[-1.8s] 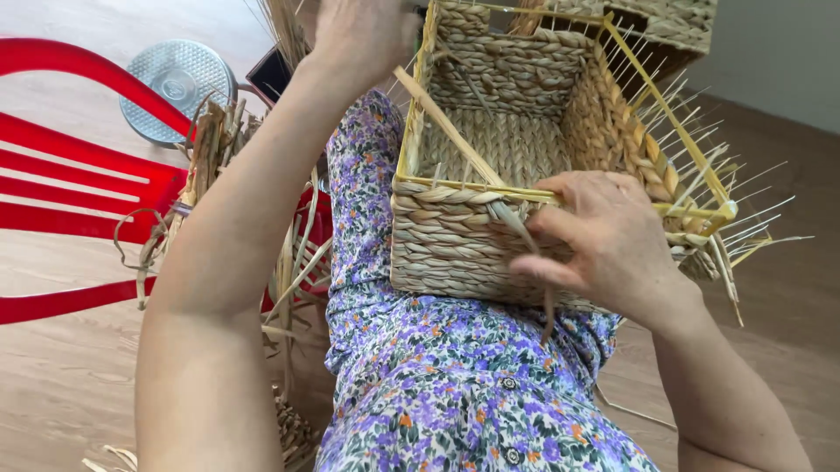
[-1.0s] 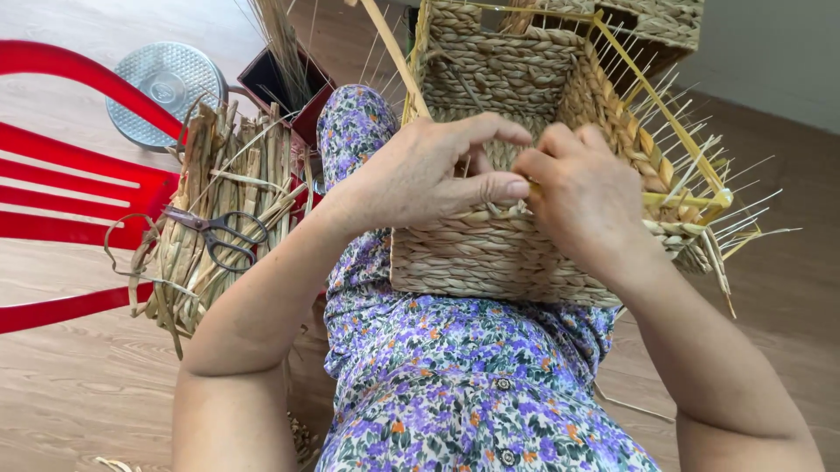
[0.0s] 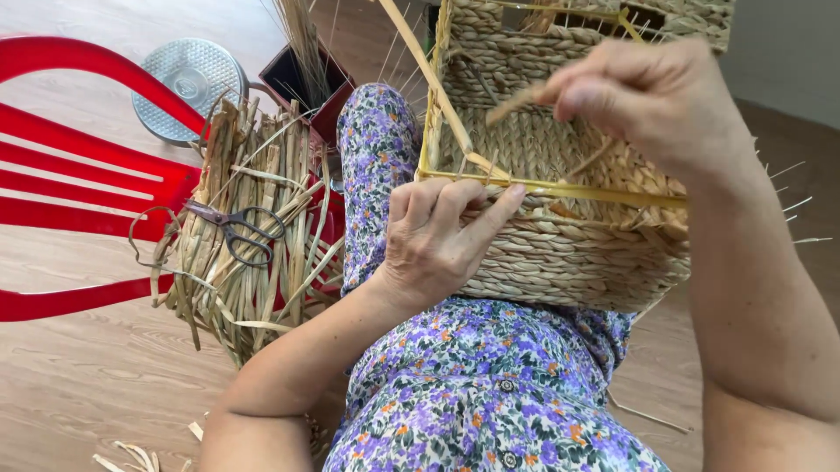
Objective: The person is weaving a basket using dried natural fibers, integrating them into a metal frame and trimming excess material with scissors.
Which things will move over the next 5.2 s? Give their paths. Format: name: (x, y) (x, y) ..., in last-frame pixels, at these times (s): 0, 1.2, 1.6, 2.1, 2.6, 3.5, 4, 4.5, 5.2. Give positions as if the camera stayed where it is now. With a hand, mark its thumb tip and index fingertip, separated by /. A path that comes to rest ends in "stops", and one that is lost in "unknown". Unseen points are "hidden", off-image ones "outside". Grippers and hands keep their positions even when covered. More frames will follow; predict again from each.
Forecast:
thin twisted fiber strand: (532, 97) (512, 195) (520, 221) (439, 285) (627, 236) (501, 227) (505, 221) (516, 246) (467, 161)
left hand: (487, 221)/(518, 187) (506, 206)/(504, 196) (486, 262)/(476, 265) (506, 247)/(504, 200) (509, 220)/(490, 153) (468, 202)/(462, 177) (468, 156)/(484, 165) (474, 175)/(482, 183) (467, 104)/(479, 95)
right hand: (582, 74)/(569, 79) (526, 181)/(512, 178) (534, 177)/(520, 168) (525, 208)/(519, 172) (581, 241)/(571, 222) (509, 241)/(525, 248) (526, 214)/(525, 202) (534, 229)/(521, 211) (553, 192)/(541, 164)

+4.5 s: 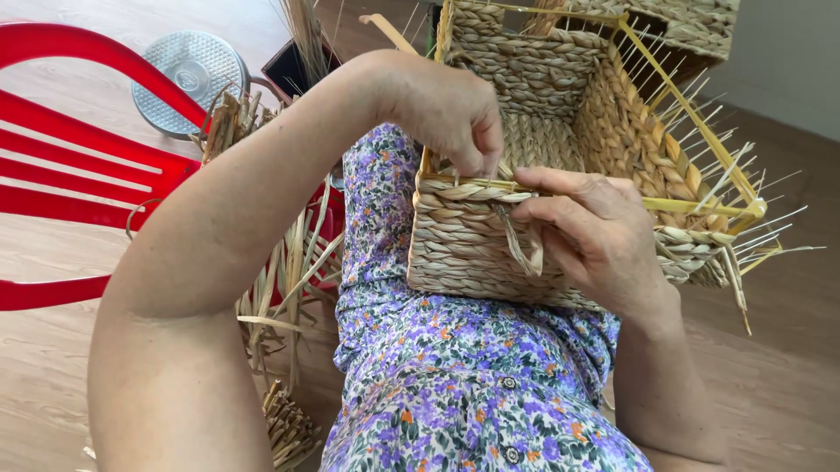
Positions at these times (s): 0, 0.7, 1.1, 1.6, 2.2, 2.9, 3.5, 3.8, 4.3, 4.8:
woven basket with yellow frame: (558, 157) (549, 159) (548, 161) (552, 166) stops
dark metal scissors: hidden hidden hidden hidden (226, 220) (315, 269) (611, 268) (626, 245) (603, 242) (596, 260)
thin twisted fiber strand: (517, 246) (469, 161) (486, 174) hidden hidden hidden hidden hidden hidden hidden
left hand: (476, 176)/(483, 183) (470, 104)/(483, 96) (442, 173)/(462, 179) (250, 86)/(261, 80) (240, 210)/(205, 228) (337, 291)/(326, 246) (499, 243)/(481, 221) (513, 219)/(483, 212) (489, 221)/(482, 218) (485, 231)/(479, 236)
right hand: (536, 230)/(523, 212) (555, 194)/(543, 165) (549, 182)/(538, 166) (634, 229)/(626, 222) (592, 245)/(585, 242) (473, 322)/(452, 285) (613, 298)/(644, 243) (653, 284)/(667, 221) (638, 283)/(633, 215) (635, 294)/(623, 233)

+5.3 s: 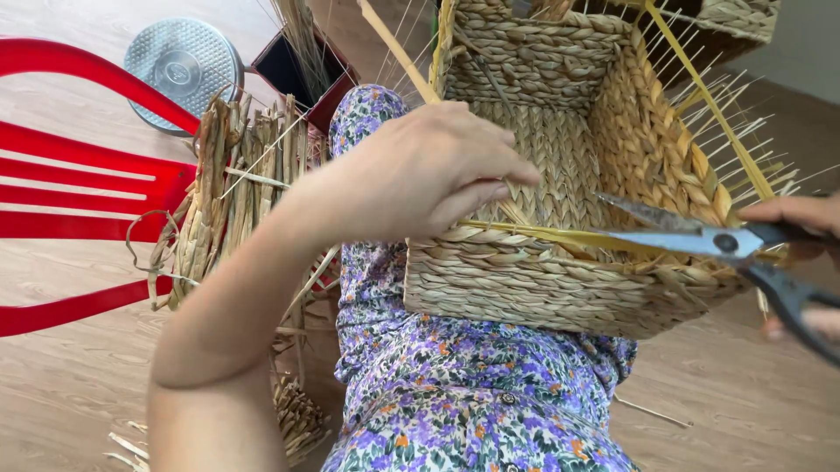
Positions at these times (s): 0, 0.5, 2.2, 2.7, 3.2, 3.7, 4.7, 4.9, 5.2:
woven basket with yellow frame: (558, 177) (558, 177) (558, 177) (558, 177) (551, 173) (529, 179) (586, 169) (588, 169) (575, 167)
dark metal scissors: (735, 245) (708, 221) (737, 286) (631, 227) (596, 214) (680, 170) (499, 246) (497, 243) (509, 328)
flat pale fiber strip: (413, 76) (530, 198) (23, 289) hidden hidden hidden hidden hidden hidden
left hand: (505, 198)/(533, 179) (516, 203)/(523, 187) (141, 116)/(112, 97) (429, 198)/(430, 168) (503, 189)/(497, 178) (420, 158)/(421, 126) (482, 201)/(470, 188) (476, 200)/(474, 179) (497, 216)/(499, 148)
right hand: (755, 315)/(735, 216) (765, 296)/(704, 209) (668, 337)/(690, 249) (621, 299)/(638, 206) (592, 275)/(591, 188) (620, 252)/(642, 168) (526, 256)/(496, 226) (531, 252)/(493, 226) (537, 330)/(516, 296)

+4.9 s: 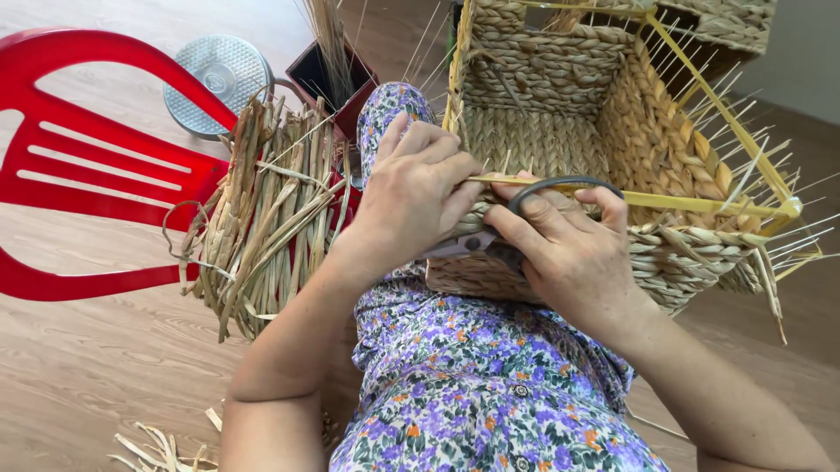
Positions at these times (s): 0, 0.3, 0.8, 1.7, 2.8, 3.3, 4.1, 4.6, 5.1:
woven basket with yellow frame: (584, 157) (571, 155) (575, 162) (555, 164) (555, 164) (555, 164) (555, 164) (555, 164) (563, 162)
dark metal scissors: (499, 236) (511, 321) (551, 296) (462, 292) (217, 229) (250, 244) stops
long thick dried fiber strand: hidden hidden hidden hidden hidden (217, 165) (362, 162) (727, 291) (640, 226)
left hand: (477, 191)/(475, 171) (498, 204)/(498, 139) (484, 195)/(474, 164) (466, 289)/(482, 269) (226, 208)/(230, 214) (220, 192)/(203, 187) (295, 203)/(301, 191) (574, 293)/(605, 273) (637, 263)/(656, 247)
right hand: (532, 243)/(494, 215) (539, 319)/(517, 283) (543, 311)/(553, 272) (501, 334)/(512, 278) unknown

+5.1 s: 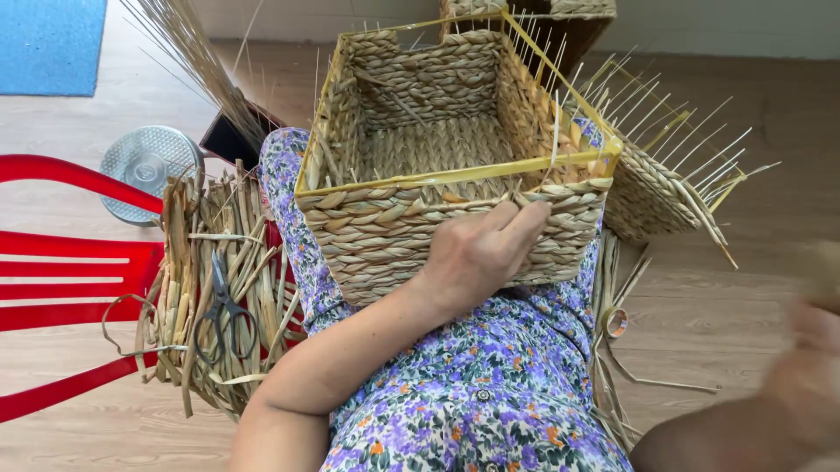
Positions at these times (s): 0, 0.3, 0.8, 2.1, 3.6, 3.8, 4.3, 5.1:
long thick dried fiber strand: (522, 201) (581, 213) (528, 227) (531, 252) (574, 219) (565, 212) (534, 259) (610, 231)
left hand: (534, 234)/(539, 215) (500, 239)/(504, 226) (476, 215)/(495, 183) (553, 343)/(538, 324) (532, 221)/(560, 195) (549, 213)/(565, 190) (534, 201)/(536, 184) (553, 237)/(559, 203)

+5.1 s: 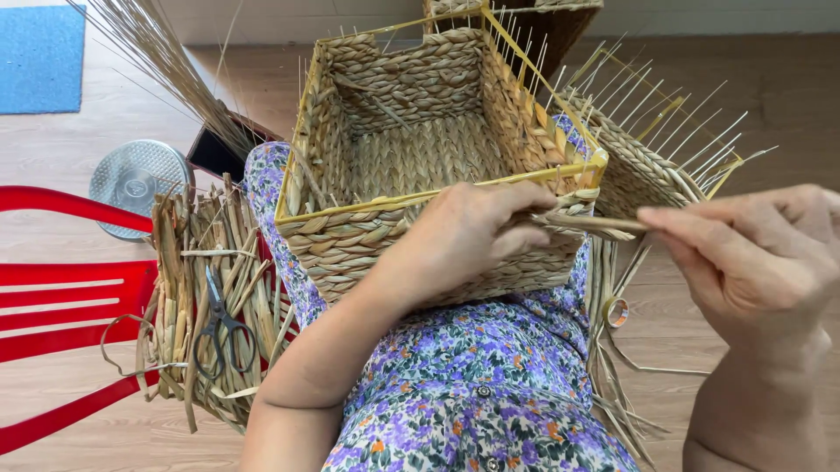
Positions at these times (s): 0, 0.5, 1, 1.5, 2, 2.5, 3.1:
long thick dried fiber strand: (597, 224) (584, 211) (591, 198) (584, 194) (587, 216) (582, 207) (595, 196)
left hand: (541, 233)/(545, 198) (520, 223)/(538, 202) (541, 211)/(543, 197) (522, 203)/(528, 170) (553, 224)/(545, 186) (547, 225)/(550, 205) (552, 213)/(573, 185)
right hand: (650, 221)/(651, 206) (562, 212)/(556, 182) (577, 216)/(594, 185) (617, 196)/(629, 187) (622, 219)/(623, 205) (569, 194)/(582, 170) (574, 223)/(586, 215)

